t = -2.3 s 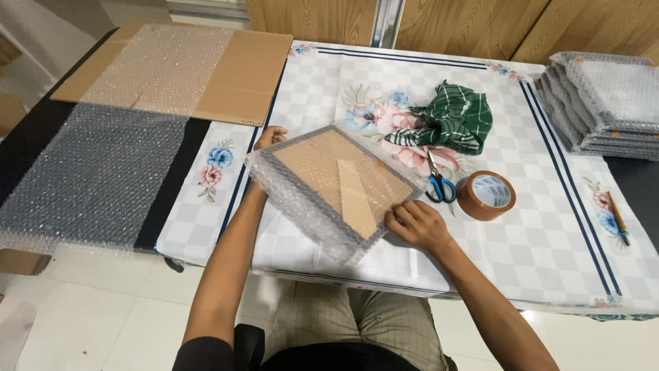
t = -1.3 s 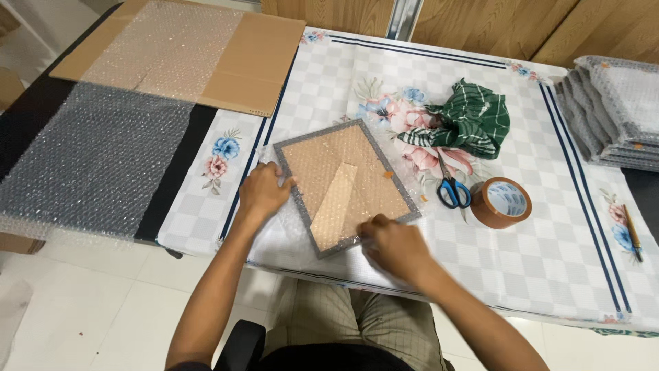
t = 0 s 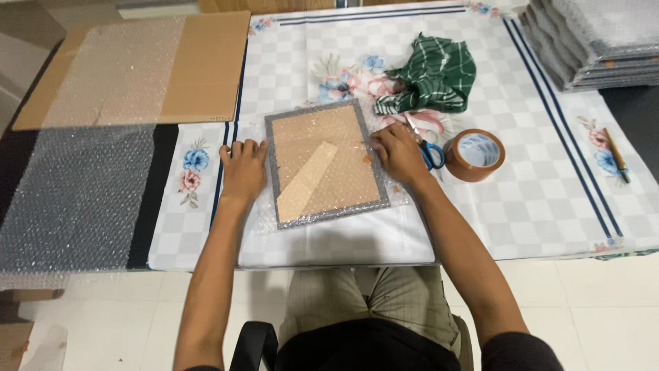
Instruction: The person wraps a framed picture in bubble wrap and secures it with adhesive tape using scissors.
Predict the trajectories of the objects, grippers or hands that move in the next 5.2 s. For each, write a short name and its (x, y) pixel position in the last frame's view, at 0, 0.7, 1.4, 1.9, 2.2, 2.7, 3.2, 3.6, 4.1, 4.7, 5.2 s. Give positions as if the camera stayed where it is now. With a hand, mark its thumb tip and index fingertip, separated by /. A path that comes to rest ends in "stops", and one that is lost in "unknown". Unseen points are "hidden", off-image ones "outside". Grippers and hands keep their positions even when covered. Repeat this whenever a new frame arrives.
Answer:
tiny brown tape scrap: (367, 159) hidden hidden hidden hidden hidden hidden hidden (364, 133) hidden hidden
left hand: (257, 163)/(265, 144) (355, 153)/(370, 147) (386, 182)/(389, 178) (391, 188)/(393, 188) (393, 186)/(395, 183) (392, 187)/(396, 180) unknown
right hand: (377, 145)/(375, 138) (369, 166)/(368, 160) (408, 181)/(402, 178) (426, 175)/(418, 173) (425, 174)/(422, 173) (425, 178)/(419, 176) (426, 176)/(424, 176) (407, 143)/(405, 153) (364, 132)/(366, 124) (379, 120)/(379, 118) (395, 119)/(396, 123)

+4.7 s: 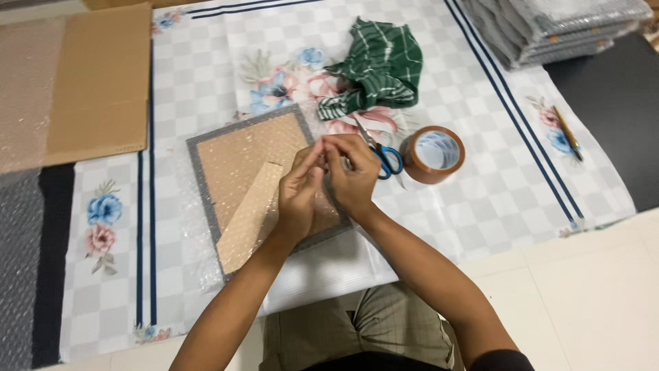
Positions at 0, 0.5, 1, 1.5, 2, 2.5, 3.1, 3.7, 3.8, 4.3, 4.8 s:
brown tape roll: (432, 155) (432, 155) (436, 156) (439, 157) (451, 165) (302, 134) (291, 142) (290, 146) stops
left hand: (323, 169)/(324, 143) (313, 167)/(326, 150) (433, 195)/(433, 164) (452, 192)/(430, 128) (467, 207)/(454, 127) (322, 182)/(286, 96) (285, 168)/(267, 134) (282, 167)/(279, 153) (281, 164)/(278, 155) (271, 156)/(273, 150) (278, 152)/(274, 151)
right hand: (328, 139)/(328, 136) (346, 138)/(349, 141) (487, 142)/(495, 174) (467, 166)/(473, 149) (467, 168)/(476, 133) (337, 124)/(326, 87) (302, 158)/(309, 118) (297, 166)/(303, 133) (296, 168)/(300, 137) (294, 164)/(294, 136) (295, 166)/(291, 146)

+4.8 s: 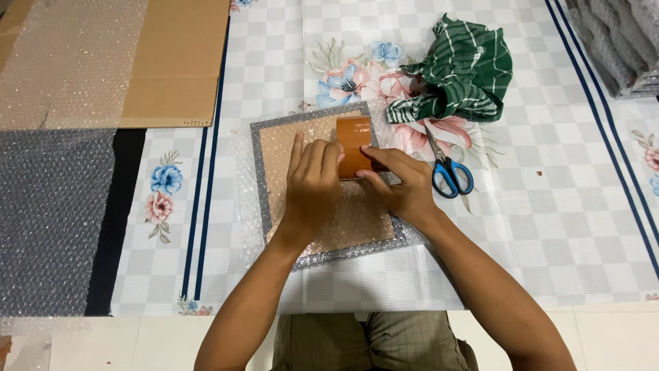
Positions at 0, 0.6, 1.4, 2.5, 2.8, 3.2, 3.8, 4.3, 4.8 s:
left hand: (344, 151)/(340, 149) (344, 160)/(342, 159) (363, 168)/(348, 140) (368, 170)/(350, 141) (366, 172)/(348, 142) (368, 174)/(354, 145) (367, 174)/(352, 144) (365, 172)/(345, 145) (364, 172)/(342, 145)
right hand: (358, 168)/(360, 148) (361, 166)/(365, 147) (371, 168)/(378, 154) (383, 154)/(382, 152) (386, 155)/(384, 153) (383, 146)/(388, 151) (373, 160)/(376, 155) (370, 168)/(377, 170) (365, 168)/(367, 172)

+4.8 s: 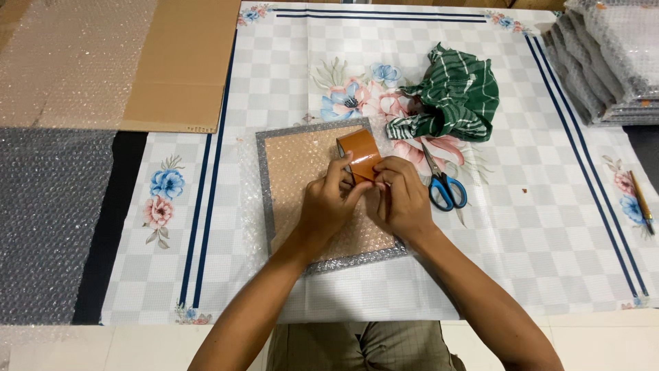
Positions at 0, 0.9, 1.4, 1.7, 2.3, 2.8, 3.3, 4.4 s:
brown tape roll: (359, 158) (374, 158) (383, 164) (401, 178) (429, 181) (445, 186) (448, 185) (451, 187)
blue-handled scissors: (441, 180) (441, 180) (441, 180) (441, 180) hidden hidden (454, 182) (500, 174)
left hand: (371, 183)/(351, 156) (373, 168)/(368, 167) (371, 155)/(368, 144) (407, 150)/(401, 148) (438, 168)/(439, 158) (442, 158)/(442, 150) (447, 165)/(443, 162) (454, 163)/(458, 159)
right hand: (376, 178)/(377, 182) (388, 170)/(386, 172) (400, 155)/(396, 158) (418, 155)/(433, 132) (448, 155)/(458, 139) (472, 154)/(491, 135) (472, 195)/(475, 186) (523, 194)/(512, 166)

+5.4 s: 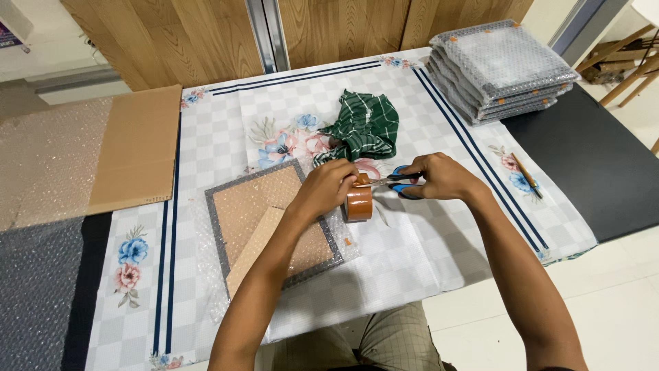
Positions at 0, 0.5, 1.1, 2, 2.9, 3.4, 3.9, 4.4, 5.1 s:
brown tape roll: (357, 199) (359, 200) (361, 202) (359, 199) (400, 192) stops
blue-handled scissors: (392, 181) (390, 181) (385, 181) (379, 204) (414, 176) (392, 176) (413, 194) (403, 230) (398, 221)
left hand: (352, 180)/(355, 179) (353, 176)/(356, 178) (356, 186)/(357, 184) (359, 200)/(350, 161) (377, 200)/(379, 199) (379, 201)/(382, 201) (375, 199)/(378, 199) (377, 204)/(378, 205) (374, 209)/(379, 206)
right hand: (403, 192)/(393, 175) (401, 193)/(391, 172) (396, 189)/(387, 176) (360, 215)/(373, 200) (409, 190)/(416, 181) (398, 193)/(405, 186) (407, 200)/(418, 201) (394, 237)/(406, 249) (389, 229)/(402, 239)

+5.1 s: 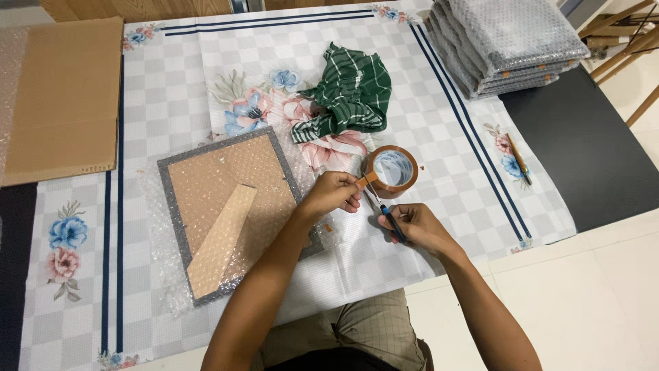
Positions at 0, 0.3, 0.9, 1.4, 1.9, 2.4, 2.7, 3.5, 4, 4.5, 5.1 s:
blue-handled scissors: (384, 209) (384, 213) (384, 226) stops
short strip of brown tape: (362, 182) (359, 184) (350, 190) (262, 184) (138, 209) (147, 191) (142, 182) (149, 176) (153, 175) (154, 175) (166, 210)
left hand: (357, 191)/(362, 188) (356, 192)/(361, 188) (341, 201)/(351, 195) (181, 213)/(165, 209) (164, 224)/(144, 225) (175, 213)/(154, 216) (161, 228)/(127, 219) (162, 220)/(131, 204) (157, 233)/(129, 210) (162, 228)/(155, 211) (169, 225)/(159, 209)
right hand: (374, 218)/(386, 228) (375, 226)/(388, 232) (359, 199)/(365, 182) (272, 184)/(272, 177) (165, 225)/(141, 210) (166, 215)/(154, 194) (154, 215)/(147, 183) (138, 214)/(154, 179) (161, 209)/(162, 179) (162, 206)/(163, 174) (178, 211)/(174, 213)

